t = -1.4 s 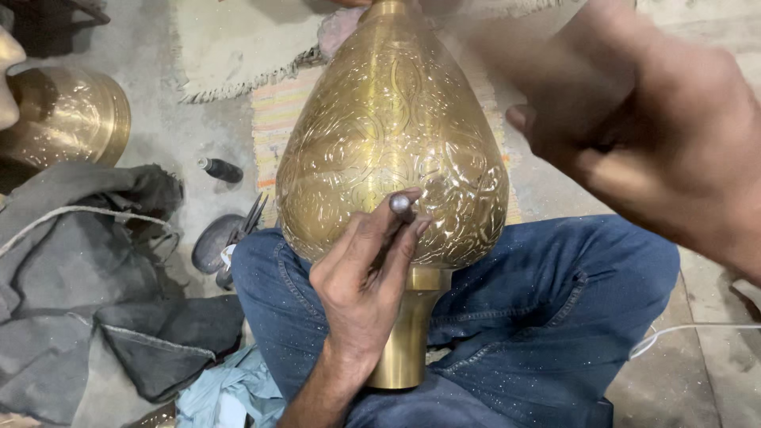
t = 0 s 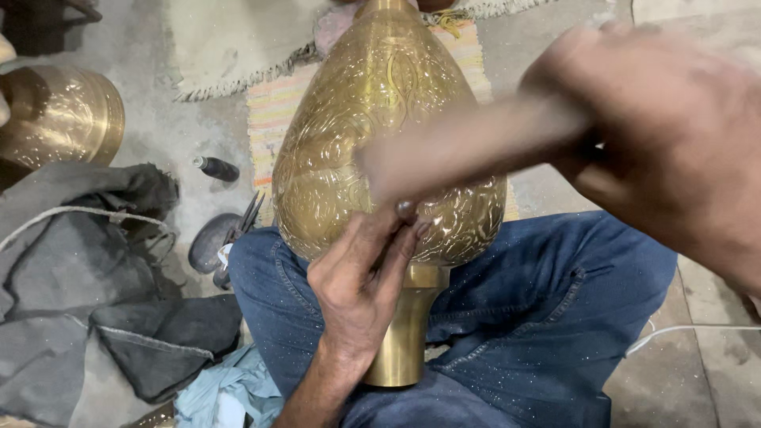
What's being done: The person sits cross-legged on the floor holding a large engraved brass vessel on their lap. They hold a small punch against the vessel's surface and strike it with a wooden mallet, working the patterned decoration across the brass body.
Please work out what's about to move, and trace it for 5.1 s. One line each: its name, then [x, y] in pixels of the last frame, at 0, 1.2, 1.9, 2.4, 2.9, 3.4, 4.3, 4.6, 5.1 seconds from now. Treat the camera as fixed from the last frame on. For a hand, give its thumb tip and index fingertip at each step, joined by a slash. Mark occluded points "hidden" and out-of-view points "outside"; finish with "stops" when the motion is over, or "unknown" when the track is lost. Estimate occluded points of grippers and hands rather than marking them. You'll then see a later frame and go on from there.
wooden mallet: [505, 137] [505, 144] [513, 155] [518, 156] [519, 162] [518, 140] [485, 95] [477, 146] [478, 137]
small metal punch: [407, 212] hidden hidden hidden hidden [392, 208] [387, 195] hidden hidden
left hand: [411, 229]/[398, 206] [415, 225]/[407, 204] [412, 227]/[406, 201] [414, 230]/[410, 206] [415, 232]/[411, 213] [414, 225]/[399, 197] [410, 216]/[390, 186] [411, 215]/[398, 190] [413, 212]/[404, 194]
right hand: [533, 136]/[540, 100] [543, 125]/[548, 104] [549, 131]/[556, 102] [543, 131]/[554, 103] [567, 143]/[572, 120] [536, 142]/[543, 128] [529, 127]/[531, 96] [536, 114]/[546, 102] [532, 99]/[535, 90]

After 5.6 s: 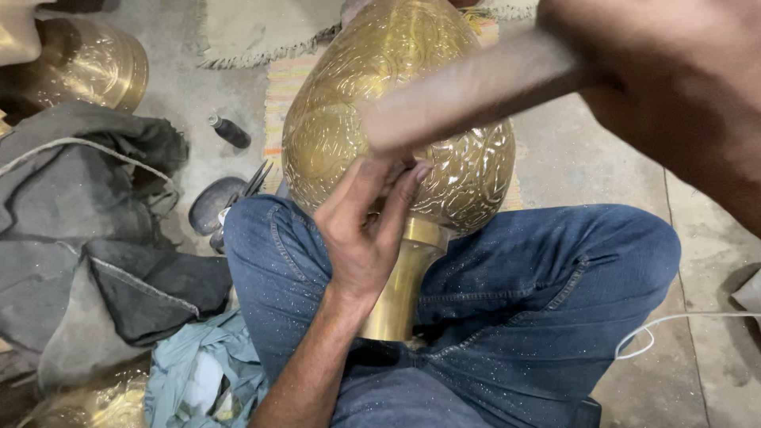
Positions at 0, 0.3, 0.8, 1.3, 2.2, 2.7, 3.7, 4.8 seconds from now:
wooden mallet: [499, 83] [564, 25] [550, 34] [559, 39] [512, 87] [511, 103] [517, 97] [517, 121]
small metal punch: hidden [408, 153] [409, 154] [408, 155] [413, 167] hidden hidden hidden
left hand: [422, 171]/[413, 150] [421, 177]/[408, 145] [421, 181]/[410, 145] [420, 182]/[409, 147] [422, 181]/[409, 156] [417, 184]/[408, 163] [420, 187]/[410, 165] [419, 188]/[407, 179]
right hand: [569, 67]/[568, 52] [564, 55]/[563, 53] [567, 77]/[569, 68] [569, 68]/[573, 66] [561, 70]/[569, 69] [558, 78]/[571, 74] [572, 57]/[566, 62] [582, 69]/[585, 76]

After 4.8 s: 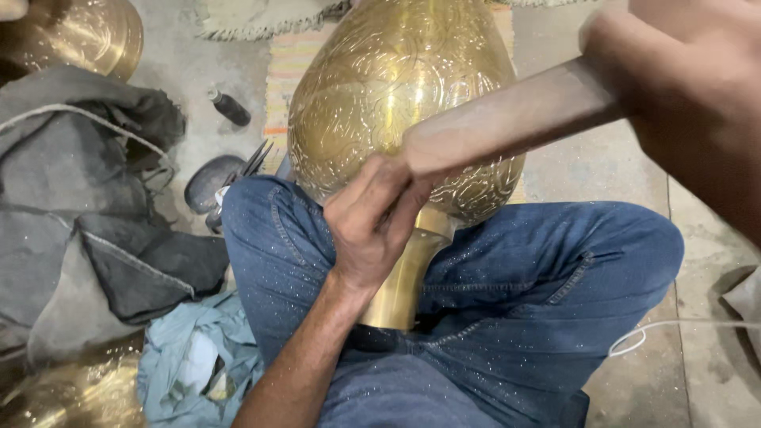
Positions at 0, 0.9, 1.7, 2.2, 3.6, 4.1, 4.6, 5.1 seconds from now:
wooden mallet: [535, 112] [578, 59] [546, 132] [584, 100] [557, 94] [562, 93] [558, 114] [568, 92]
small metal punch: hidden [430, 167] [376, 146] [349, 136] hidden hidden hidden [436, 181]
left hand: [428, 175]/[417, 166] [432, 182]/[428, 152] [431, 191]/[423, 172] [376, 163]/[365, 144] [438, 186]/[426, 168] [435, 185]/[424, 168] [430, 190]/[417, 178] [435, 188]/[427, 161]
right hand: [608, 60]/[612, 68] [604, 72]/[609, 72] [612, 86]/[614, 91] [628, 90]/[630, 75] [635, 74]/[628, 68] [627, 74]/[621, 63] [609, 84]/[616, 53] [614, 81]/[620, 52]

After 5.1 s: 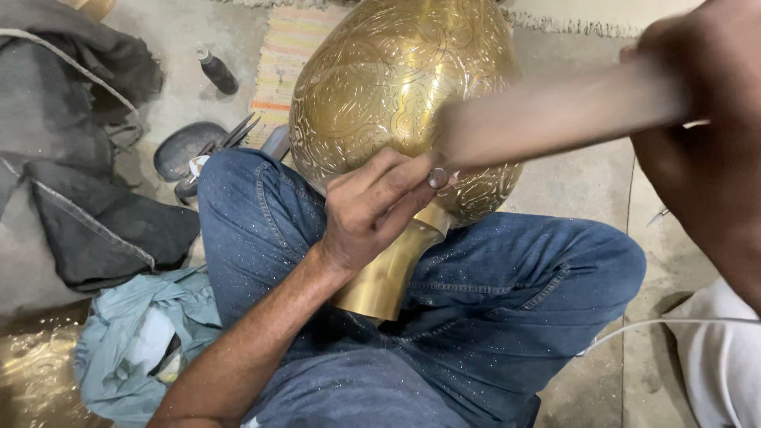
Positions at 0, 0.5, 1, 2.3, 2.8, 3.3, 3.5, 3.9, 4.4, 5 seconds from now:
wooden mallet: [577, 109] [563, 133] [558, 138] [561, 139] [676, 137] [556, 147] [575, 148] [557, 146] [564, 163] [689, 311]
small metal punch: [438, 177] hidden hidden hidden [433, 188] [430, 192] [436, 189] [436, 195] [414, 158] [388, 115]
left hand: [435, 185]/[433, 156] [435, 187]/[430, 165] [434, 188]/[435, 159] [435, 194]/[444, 163] [431, 193]/[443, 160] [428, 193]/[436, 167] [431, 192]/[444, 161] [433, 197]/[443, 168] [425, 204]/[442, 175] [398, 148]/[397, 108]
right hand: [619, 106]/[633, 79] [606, 109]/[621, 68] [617, 135]/[628, 110] [615, 123]/[640, 98] [644, 96]/[656, 87] [608, 113]/[629, 98] [615, 137]/[639, 105] [612, 122]/[626, 100] [621, 125]/[620, 102] [719, 260]/[706, 264]

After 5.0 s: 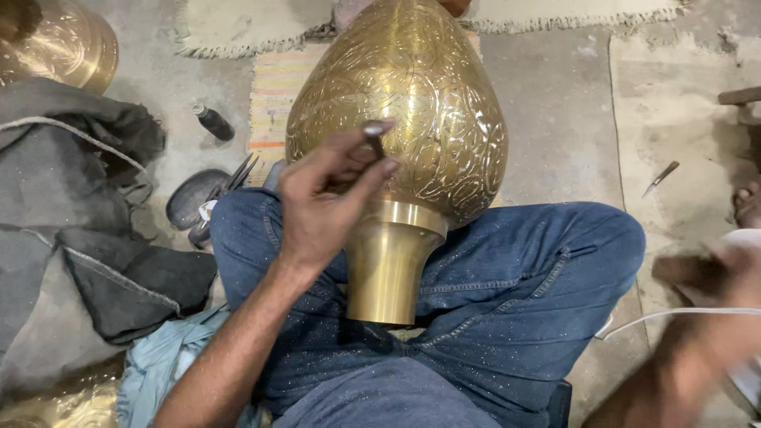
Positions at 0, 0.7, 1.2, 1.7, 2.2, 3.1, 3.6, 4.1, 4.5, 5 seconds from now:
wooden mallet: [696, 273] [544, 145] [635, 145] [540, 174] [535, 164] [557, 155] [672, 156] [546, 165] [584, 160] [542, 167]
small metal punch: [375, 137] [434, 164] [438, 186] [429, 195] [431, 188] [446, 180] [450, 181] [443, 185] [456, 180] [442, 185]
left hand: [389, 165]/[381, 130] [424, 191]/[439, 157] [423, 201]/[438, 171] [422, 201]/[436, 170] [427, 201]/[440, 170] [427, 196]/[446, 165] [431, 198]/[452, 162] [434, 200]/[458, 164] [439, 204]/[465, 166] [433, 198]/[458, 162]
right hand: [713, 220]/[702, 226] [546, 146]/[554, 130] [559, 136]/[579, 127] [554, 141]/[572, 132] [566, 149]/[569, 139] [573, 132]/[574, 125] [555, 135]/[568, 130] [569, 156]/[570, 148] [574, 134]/[599, 127] [560, 162]/[557, 153]

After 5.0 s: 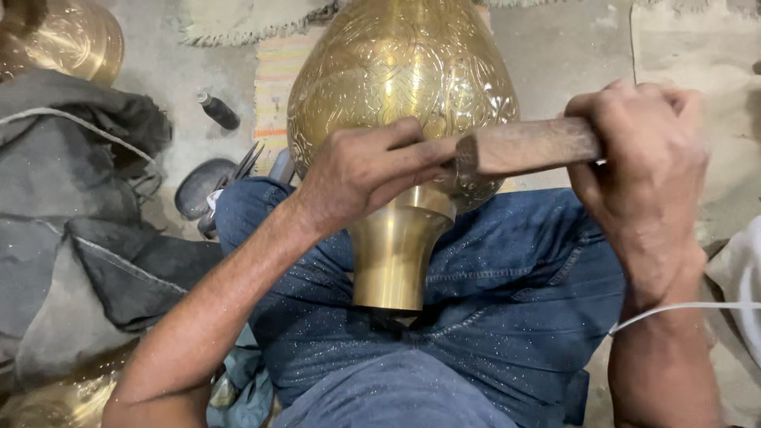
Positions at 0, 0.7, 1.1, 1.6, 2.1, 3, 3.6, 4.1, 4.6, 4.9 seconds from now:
wooden mallet: [556, 144] [680, 113] [596, 174] [587, 152] [538, 140] [570, 119] [563, 123] [559, 130] [583, 152] [587, 122]
small metal punch: [449, 166] [468, 163] [474, 169] [419, 122] [449, 129] [457, 140] [452, 143] [448, 147] [470, 145] [353, 87]
left hand: [440, 181]/[465, 140] [446, 176]/[474, 141] [448, 190]/[474, 152] [428, 145]/[444, 114] [439, 162]/[449, 125] [440, 168]/[453, 127] [442, 165]/[456, 124] [444, 165]/[463, 122] [451, 167]/[474, 128] [395, 116]/[386, 76]
right hand: [576, 139]/[572, 128] [580, 127]/[600, 119] [567, 126]/[593, 119] [589, 135]/[607, 131] [554, 162]/[568, 139] [608, 121]/[612, 104] [589, 135]/[614, 114] [584, 136]/[605, 122] [601, 159]/[614, 138] [599, 134]/[615, 114]

